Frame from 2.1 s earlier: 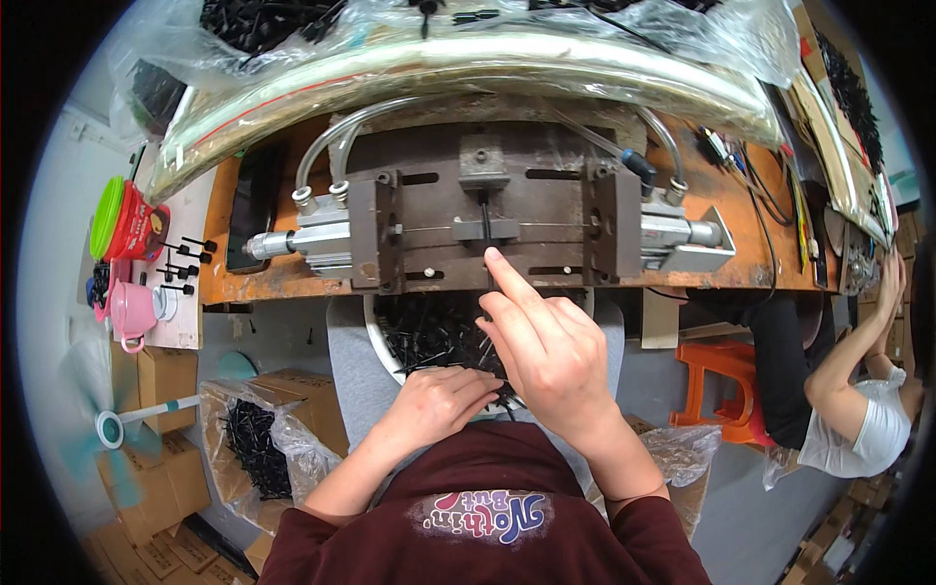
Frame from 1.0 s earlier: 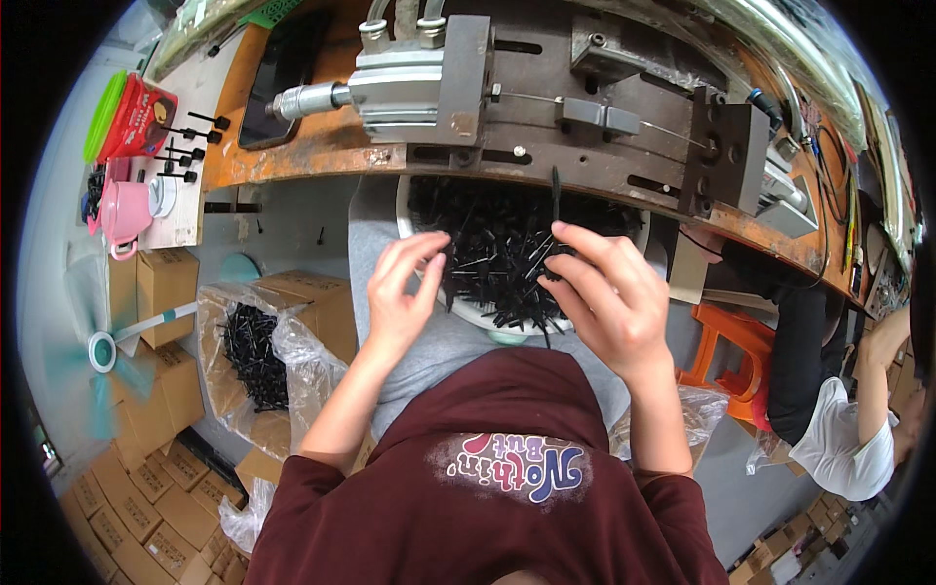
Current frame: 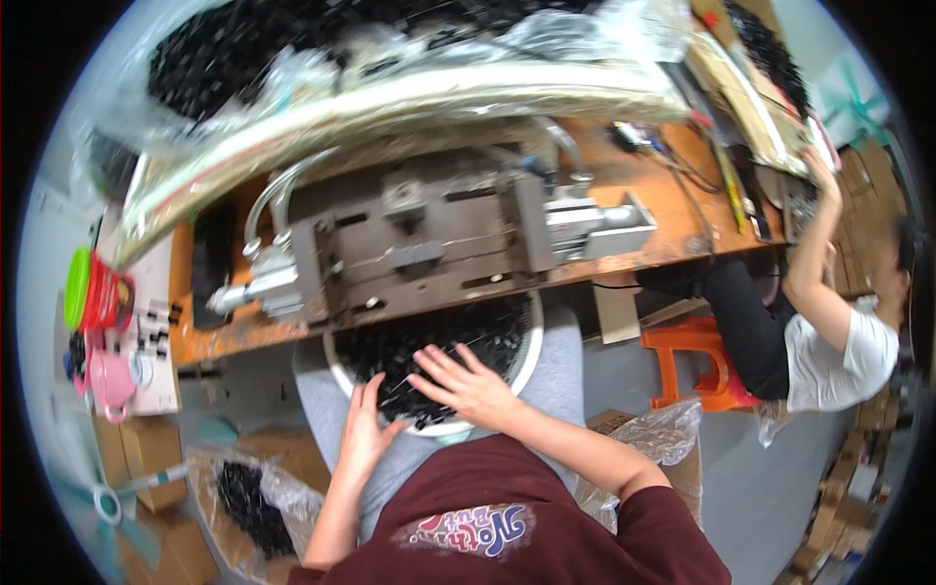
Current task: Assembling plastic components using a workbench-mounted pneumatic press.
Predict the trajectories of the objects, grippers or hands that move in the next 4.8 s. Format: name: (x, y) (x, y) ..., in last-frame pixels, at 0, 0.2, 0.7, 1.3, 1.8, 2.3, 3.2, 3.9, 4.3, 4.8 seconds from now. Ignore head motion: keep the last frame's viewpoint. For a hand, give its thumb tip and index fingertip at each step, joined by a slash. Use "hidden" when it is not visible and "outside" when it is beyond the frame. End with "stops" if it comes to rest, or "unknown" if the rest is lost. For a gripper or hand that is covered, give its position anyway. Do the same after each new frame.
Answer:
left hand: (402, 428)/(382, 376) (406, 428)/(387, 377) (406, 392)/(391, 351) (401, 423)/(393, 354) (335, 367)/(306, 345) (315, 350)/(302, 342) (329, 367)/(319, 362) (338, 360)/(325, 349) (336, 350)/(321, 322) (329, 342)/(319, 316)
right hand: (452, 399)/(414, 374) (446, 399)/(406, 357) (425, 380)/(410, 329) (431, 412)/(437, 352) (512, 396)/(522, 358) (601, 390)/(624, 321) (766, 384)/(786, 315) (666, 374)/(648, 324) (536, 313)/(549, 292) (534, 330)/(538, 336)

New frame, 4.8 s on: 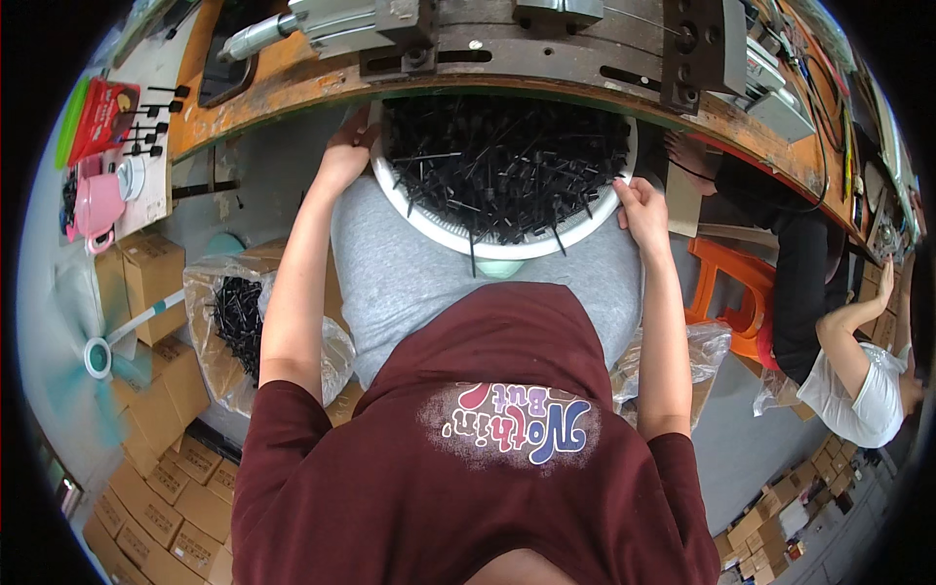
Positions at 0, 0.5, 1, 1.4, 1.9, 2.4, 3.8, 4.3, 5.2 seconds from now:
white plastic basket: (503, 173) (506, 164) (520, 165) (507, 156) (504, 160) (407, 140) (175, 500) (102, 326) (674, 476)
heap of black plastic parts: (503, 164) (509, 156) (534, 157) (509, 148) (511, 151) (438, 133) (216, 380) (63, 330) (669, 473)
left hand: (372, 133)/(367, 104) (467, 251)/(481, 235) (511, 173)/(507, 132) (372, 192)/(352, 168) (403, 119)/(406, 110) (327, 98)/(323, 86) (205, 478)/(199, 460) unknown
right hand: (616, 179)/(616, 188) (622, 174)/(617, 184) (620, 173)/(618, 182) (618, 168)/(621, 170) (622, 164)/(619, 164) (569, 101)/(568, 100) (249, 320)/(255, 308) unknown

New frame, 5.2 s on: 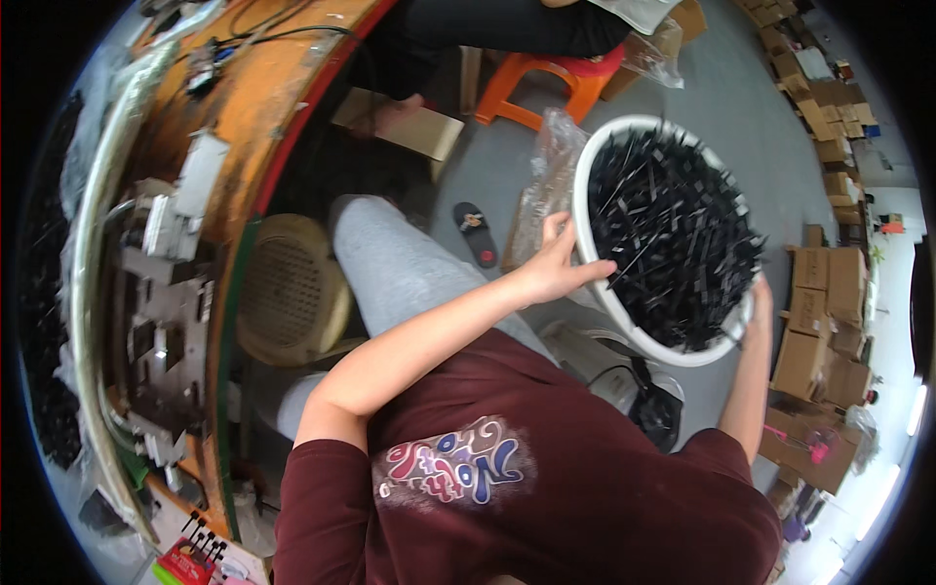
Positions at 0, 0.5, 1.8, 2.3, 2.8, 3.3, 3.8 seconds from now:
white plastic basket: (667, 240) (626, 292) (696, 234) (419, 305) (237, 462) (283, 333) (269, 358)
heap of black plastic parts: (673, 237) (621, 251) (602, 229) (602, 229) (602, 229) hidden hidden
left hand: (612, 272)/(592, 211) (522, 283)/(519, 243) (344, 391)/(327, 361) (407, 393)/(301, 326) (348, 467)/(326, 467) (349, 408)/(308, 390) (287, 477)/(235, 461)
right hand: (749, 280)/(742, 259) (685, 291)/(687, 295) (702, 134)/(729, 145) (622, 290)/(615, 150) (401, 363)/(335, 311) (345, 341)/(341, 341) (376, 379)/(338, 367)

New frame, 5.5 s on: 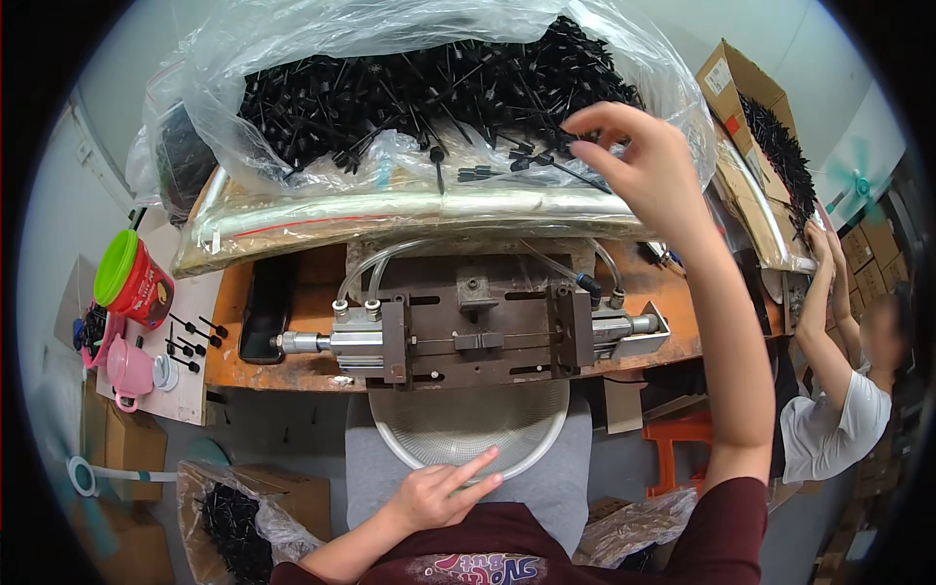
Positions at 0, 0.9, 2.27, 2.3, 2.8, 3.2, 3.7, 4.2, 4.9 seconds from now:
bunch of black plastic stem parts: (567, 158) (539, 159) (614, 365) (617, 365) (607, 379) (595, 387) (570, 416) (559, 426) (545, 399)
black plastic stem part: hidden hidden (479, 377) (482, 375) (481, 338) (478, 326) (448, 410) stops
black plastic stem part: hidden hidden hidden hidden hidden hidden hidden (474, 361) (482, 327)
left hand: (472, 487)/(501, 474) (457, 474)/(472, 460) (513, 431)/(516, 375) (509, 428)/(516, 377) (485, 411)/(493, 383) (480, 396)/(482, 374) (505, 420)/(500, 386) (471, 419)/(475, 393) (480, 399)/(483, 376)
right hand: (582, 152)/(574, 129) (539, 161)/(524, 142) (615, 369)/(628, 349) (618, 365)/(631, 346) (605, 382)/(621, 365) (587, 389)/(613, 367) (564, 394)/(572, 384) (548, 395)/(562, 365) (520, 433)/(538, 405)

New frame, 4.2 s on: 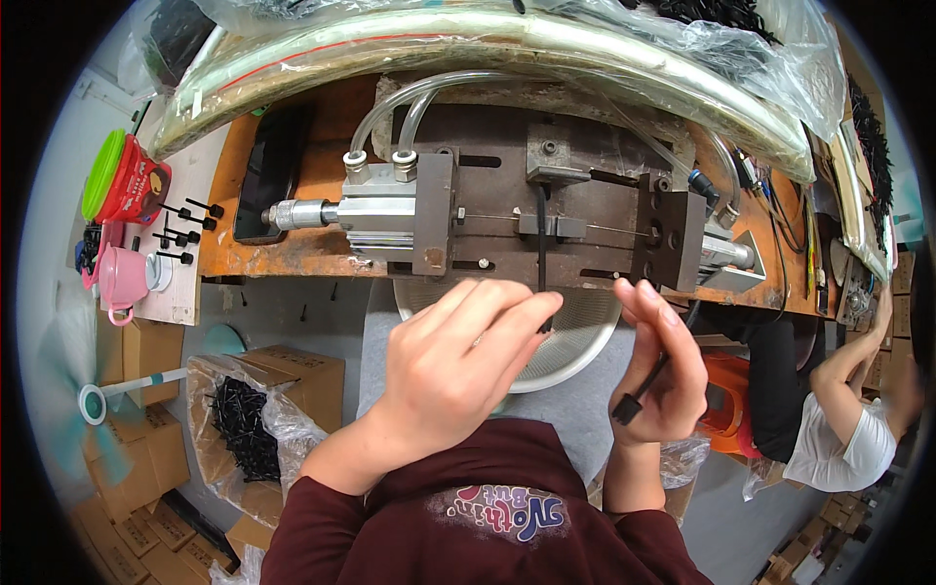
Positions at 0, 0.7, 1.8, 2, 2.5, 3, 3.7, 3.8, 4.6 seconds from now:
bunch of black plastic stem parts: (646, 380) (631, 336) (550, 250) (557, 301) hidden hidden hidden hidden hidden
black plastic stem part: (541, 263) (554, 217) hidden hidden hidden hidden hidden hidden hidden
black plastic stem part: hidden hidden (594, 16) outside (553, 219) (545, 222) (553, 212) (550, 211) hidden
bunch of black plastic stem parts: hidden hidden hidden hidden hidden hidden (617, 15) (598, 4) outside
left hand: (525, 340)/(539, 310) (537, 312)/(547, 283) (550, 10)/outside (569, 9)/outside (528, 337)/(542, 297) (541, 325)/(546, 296) (539, 312)/(547, 289) (537, 311)/(545, 288) (550, 428)/(565, 350)
right hand: (630, 327)/(668, 297) (584, 370)/(621, 342) (555, 323)/(575, 287) (737, 101)/(735, 85) (695, 40)/outside (714, 48)/outside (663, 19)/outside (652, 38)/outside outside

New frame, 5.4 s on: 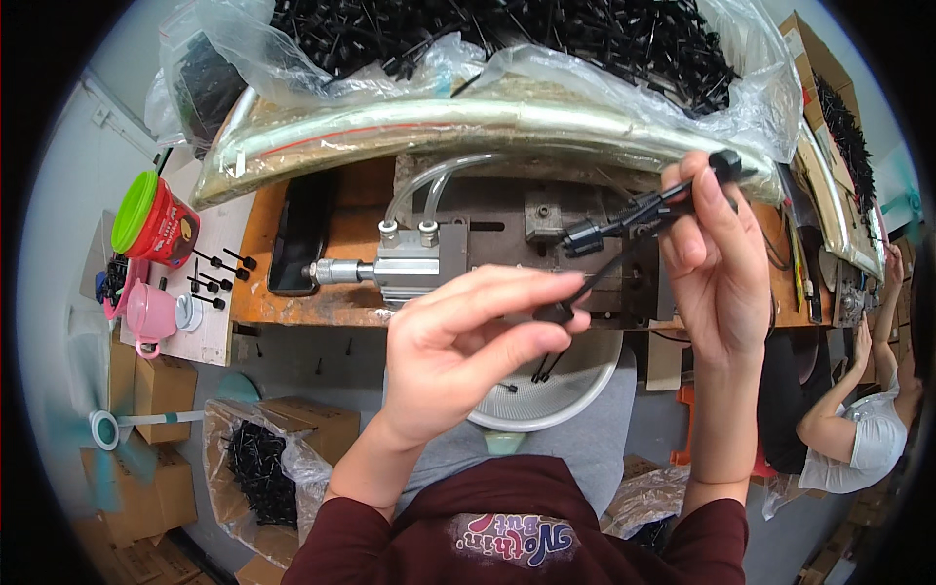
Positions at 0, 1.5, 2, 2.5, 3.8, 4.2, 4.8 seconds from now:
bunch of black plastic stem parts: (651, 208) (689, 309) (648, 353) (624, 330) (616, 357) (673, 337) (606, 336)
black plastic stem part: (582, 290) (550, 298) (551, 272) hidden hidden hidden hidden
black plastic stem part: hidden hidden hidden (603, 357) (547, 297) hidden hidden
black plastic stem part: hidden hidden hidden hidden (594, 380) (552, 282) (551, 272)
left hand: (551, 335)/(563, 272) (550, 368)/(551, 340) (565, 365)/(569, 324) (583, 395)/(591, 359) (562, 403)/(586, 362) (542, 363)/(550, 337) (546, 357)/(551, 333)
right hand: (713, 173)/(683, 165) (679, 318)/(697, 301) (638, 361)/(634, 333) (598, 366)/(604, 341) (633, 344)/(605, 316) (693, 347)/(685, 302) (596, 363)/(609, 331)

